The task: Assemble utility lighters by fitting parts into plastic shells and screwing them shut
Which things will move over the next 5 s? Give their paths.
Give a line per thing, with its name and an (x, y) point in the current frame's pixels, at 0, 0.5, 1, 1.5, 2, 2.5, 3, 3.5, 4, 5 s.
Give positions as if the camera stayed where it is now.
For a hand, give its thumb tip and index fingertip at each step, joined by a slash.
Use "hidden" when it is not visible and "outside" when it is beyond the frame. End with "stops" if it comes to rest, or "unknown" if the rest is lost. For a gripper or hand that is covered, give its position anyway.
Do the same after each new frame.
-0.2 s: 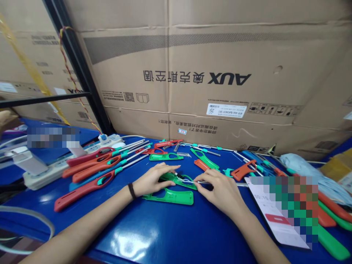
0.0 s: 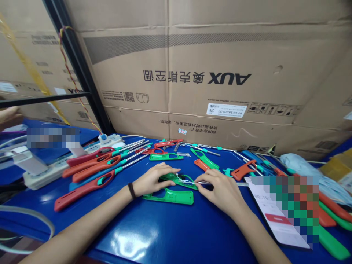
green lighter shell cover: (170, 197) (170, 197) (170, 197) (170, 196) (176, 205) (178, 195) stops
left hand: (176, 185)/(182, 171) (175, 184)/(182, 176) (174, 186)/(179, 179) (174, 185)/(180, 179) (169, 182)/(177, 181) (174, 189)/(178, 186) (178, 184)/(177, 184) (178, 182)/(177, 184) (178, 186)/(178, 186) (175, 194)/(176, 195)
right hand: (200, 182)/(196, 183) (197, 183)/(194, 185) (198, 183)/(195, 185) (195, 186)/(191, 184) (201, 192)/(193, 187) (198, 192)/(194, 190) (201, 190)/(201, 193) (199, 186)/(199, 188) (196, 189)/(196, 189) (195, 187)/(193, 190)

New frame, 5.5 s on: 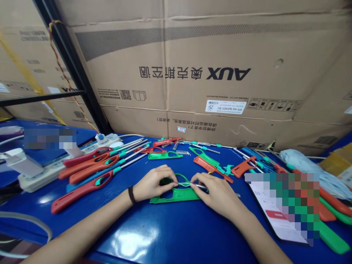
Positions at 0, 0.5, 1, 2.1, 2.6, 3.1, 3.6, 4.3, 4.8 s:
left hand: (177, 185)/(178, 185) (178, 184)/(184, 187) (177, 184)/(191, 181) (174, 183)/(179, 185) (178, 185)/(181, 185) (179, 185)/(179, 187) (181, 183)/(180, 184) (180, 185)/(179, 187) (174, 186)/(173, 186)

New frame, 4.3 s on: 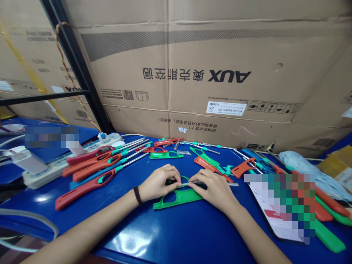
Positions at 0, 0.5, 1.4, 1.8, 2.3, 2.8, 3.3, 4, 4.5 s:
green lighter body with wires and metal nozzle: (184, 183) (180, 182) (176, 183) (175, 183) (177, 184) (179, 183) (178, 182) (178, 182) (183, 183)
black and yellow screwdriver: hidden hidden (217, 183) (217, 183) (217, 183) (226, 197) (219, 178) (226, 187) (226, 187)
left hand: (181, 184)/(180, 186) (175, 185)/(174, 185) (171, 184)/(169, 184) (169, 184)/(168, 184) (173, 185)/(172, 182) (177, 191)/(186, 186) (176, 184)/(181, 183) (175, 185)/(181, 181) (177, 187)/(182, 179)
right hand: (191, 183)/(191, 183) (193, 185)/(188, 184) (188, 186)/(182, 184) (190, 187)/(180, 184) (192, 187)/(181, 186) (207, 175)/(208, 172) (212, 178)/(209, 171) (191, 188)/(184, 188) (204, 187)/(197, 189)

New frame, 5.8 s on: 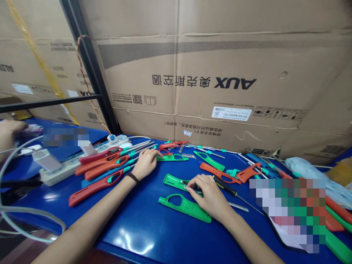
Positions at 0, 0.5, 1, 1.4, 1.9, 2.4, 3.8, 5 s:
small metal lighter part: (190, 155) (190, 155) (194, 151) (180, 177) (182, 179) (182, 181) (184, 183) (184, 185)
left hand: (154, 157)/(161, 158) (181, 157)/(182, 156) (194, 153)/(194, 153) (175, 178)/(181, 175) (177, 179)/(183, 177) (178, 181)/(183, 177) (180, 184)/(186, 179) (179, 186)/(186, 183)

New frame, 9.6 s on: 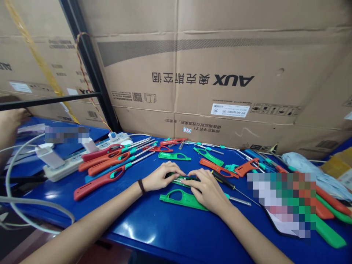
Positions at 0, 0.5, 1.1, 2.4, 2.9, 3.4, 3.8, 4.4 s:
green lighter body with wires and metal nozzle: (183, 182) (183, 183) (191, 184) (190, 182) (192, 182) (192, 183) (190, 182) (195, 184)
green lighter shell cover: (185, 199) (185, 199) (187, 200) (186, 216) stops
small teal plastic trigger: (231, 167) (231, 167) (231, 167) (231, 167) (231, 167) (231, 166) (219, 159) (195, 168)
left hand: (181, 175)/(185, 177) (180, 175)/(185, 176) (176, 214)/(180, 199) (200, 148)/(200, 144) (212, 153)/(210, 149) (231, 163)/(226, 159) (221, 165)/(220, 162) (193, 164)/(193, 163)
right hand: (192, 185)/(181, 183) (195, 183)/(182, 179) (207, 171)/(200, 174) (199, 179)/(193, 185) (198, 180)/(192, 185) (197, 180)/(192, 186) (199, 181)/(193, 186) (203, 169)/(198, 165)

